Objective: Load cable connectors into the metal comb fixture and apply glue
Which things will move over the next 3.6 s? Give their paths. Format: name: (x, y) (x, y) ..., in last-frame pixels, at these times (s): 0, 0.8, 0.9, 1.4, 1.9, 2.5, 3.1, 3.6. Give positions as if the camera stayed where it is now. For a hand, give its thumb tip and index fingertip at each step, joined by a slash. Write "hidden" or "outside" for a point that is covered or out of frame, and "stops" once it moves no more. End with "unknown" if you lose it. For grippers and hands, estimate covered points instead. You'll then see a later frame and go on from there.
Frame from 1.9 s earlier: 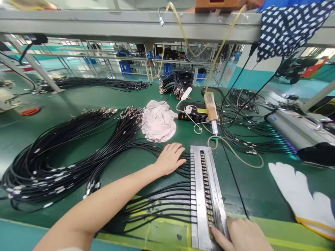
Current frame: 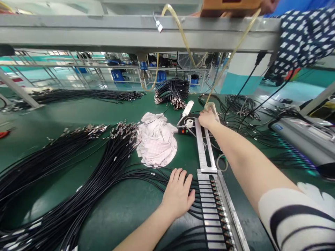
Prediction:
bunch of black cables with metal connectors: (149, 176) (149, 176) (148, 177) (148, 183) (147, 181) (150, 179) (149, 194) (145, 196)
left hand: (193, 189)/(193, 176) (195, 191)/(191, 183) (195, 199)/(192, 187) (207, 204)/(195, 191) (205, 182)/(193, 185) (200, 185)/(187, 190) (211, 213)/(201, 217) (194, 235)/(190, 232)
right hand: (199, 122)/(199, 117) (226, 218)/(216, 184) outside/(222, 193) (231, 250)/(224, 186) (230, 245)/(226, 186) (231, 249)/(225, 187) (231, 247)/(223, 188) (229, 239)/(223, 187)

